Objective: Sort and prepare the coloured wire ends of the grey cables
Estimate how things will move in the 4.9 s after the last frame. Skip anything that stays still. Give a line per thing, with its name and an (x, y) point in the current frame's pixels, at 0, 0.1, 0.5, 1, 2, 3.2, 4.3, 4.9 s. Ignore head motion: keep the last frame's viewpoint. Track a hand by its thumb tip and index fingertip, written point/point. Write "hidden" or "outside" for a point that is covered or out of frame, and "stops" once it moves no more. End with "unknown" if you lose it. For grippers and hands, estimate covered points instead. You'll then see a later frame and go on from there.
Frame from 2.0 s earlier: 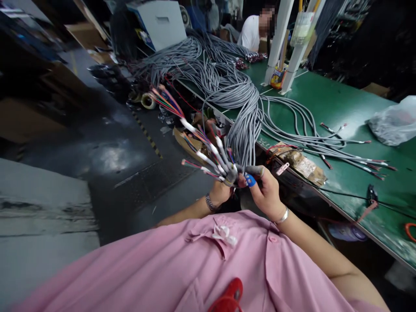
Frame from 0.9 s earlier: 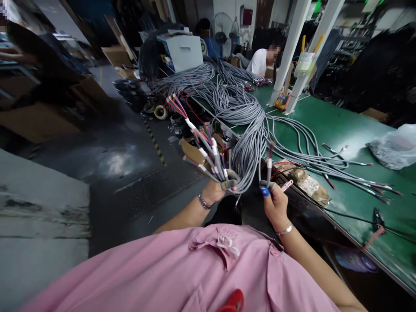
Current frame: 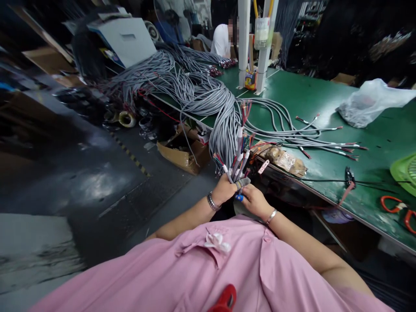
bunch of grey cables with coloured wire ends: (235, 170) (235, 171) (250, 179) (243, 175) (235, 169) (241, 174) (231, 170) (234, 170)
left hand: (251, 183)/(247, 182) (250, 186)/(245, 188) (258, 198)/(253, 195) (255, 190)/(250, 194) (251, 181)/(248, 185) (254, 189)/(248, 191) (248, 181)/(245, 185) (250, 183)/(246, 187)
right hand: (240, 197)/(238, 197) (244, 200)/(240, 198) (255, 190)/(256, 190) (254, 183)/(254, 185) (254, 178)/(255, 182) (249, 181)/(250, 183) (251, 183)/(253, 185) (256, 180)/(253, 179)

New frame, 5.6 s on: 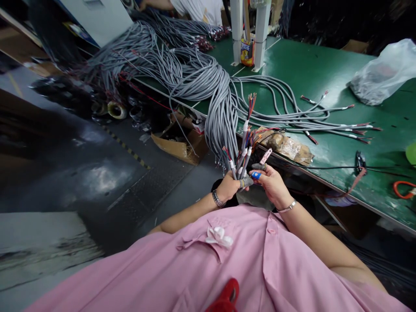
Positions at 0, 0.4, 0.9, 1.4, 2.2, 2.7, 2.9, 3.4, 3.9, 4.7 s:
bunch of grey cables with coloured wire ends: (239, 166) (238, 168) (239, 161) (246, 156) (245, 158) (244, 158) (244, 159) (240, 159) (243, 156) (239, 159)
left hand: (254, 181)/(248, 184) (253, 181)/(249, 186) (255, 176)/(252, 179) (261, 171)/(258, 174) (260, 173)/(257, 178) (260, 170)/(256, 176) (261, 171)/(256, 176) (258, 171)/(256, 178) (261, 168)/(258, 176) (258, 173)/(256, 180)
right hand: (253, 173)/(254, 167) (252, 174)/(254, 168) (274, 159)/(264, 163) (274, 152)/(264, 158) (277, 151)/(264, 156) (271, 151)/(264, 155) (270, 150)/(264, 155) (271, 152)/(265, 155) (273, 149)/(264, 157) (275, 151)/(264, 156)

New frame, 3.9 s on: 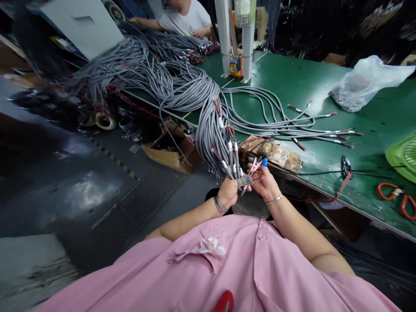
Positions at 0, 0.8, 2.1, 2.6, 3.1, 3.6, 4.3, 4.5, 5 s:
bunch of grey cables with coloured wire ends: (233, 166) (229, 169) stops

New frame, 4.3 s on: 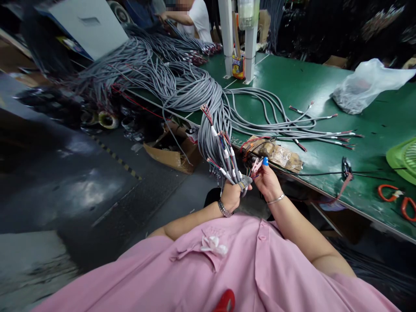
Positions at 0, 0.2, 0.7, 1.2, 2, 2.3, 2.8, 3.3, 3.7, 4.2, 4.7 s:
left hand: (251, 179)/(248, 183) (249, 180)/(247, 186) (249, 177)/(249, 179) (249, 179)/(247, 184) (251, 188)/(248, 190) (248, 183)/(246, 188) (247, 180)/(245, 185) (248, 180)/(246, 183) (248, 180)/(245, 184) (246, 178)/(243, 185) (244, 179)/(243, 184)
right hand: (264, 157)/(258, 163) (268, 158)/(256, 164) (264, 157)/(257, 162) (267, 158)/(257, 163) (247, 183)/(245, 183) (249, 182)/(248, 179) (250, 180)/(252, 181) (248, 177)/(248, 178) (248, 177)/(251, 181) (248, 180)/(248, 180) (249, 181)/(249, 181)

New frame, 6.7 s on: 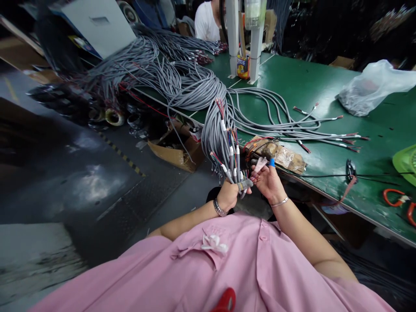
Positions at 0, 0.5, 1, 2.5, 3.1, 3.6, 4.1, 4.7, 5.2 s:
right hand: (269, 160)/(259, 164) (269, 160)/(260, 166) (272, 161)/(258, 166) (263, 171)/(262, 175) (265, 159)/(260, 163) (271, 159)/(259, 166) (267, 161)/(259, 165) (268, 159)/(259, 164) (272, 161)/(262, 166)

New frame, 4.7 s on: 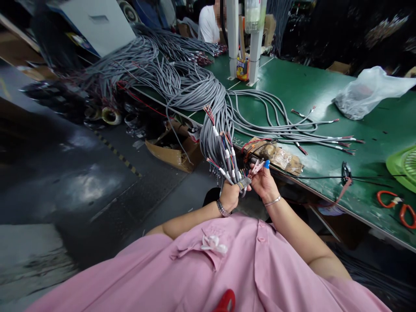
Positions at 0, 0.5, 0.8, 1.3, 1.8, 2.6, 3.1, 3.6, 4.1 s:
bunch of grey cables with coloured wire ends: (231, 169) (228, 170) (230, 170) (231, 169) (225, 172) (219, 167) (239, 160) (252, 174) (199, 173)
left hand: (250, 179)/(248, 186) (247, 181)/(245, 187) (249, 177)/(247, 185) (249, 177)/(248, 186) (244, 181)/(244, 186) (238, 174)/(243, 177) (245, 175)/(248, 173) (254, 211)/(252, 193) (220, 185)/(216, 192)
right hand: (266, 160)/(257, 165) (270, 163)/(259, 167) (265, 160)/(258, 165) (264, 160)/(258, 163) (267, 165)/(259, 170) (253, 191)/(251, 184) (230, 188)/(225, 170) (265, 186)/(260, 184) (259, 199)/(258, 187)

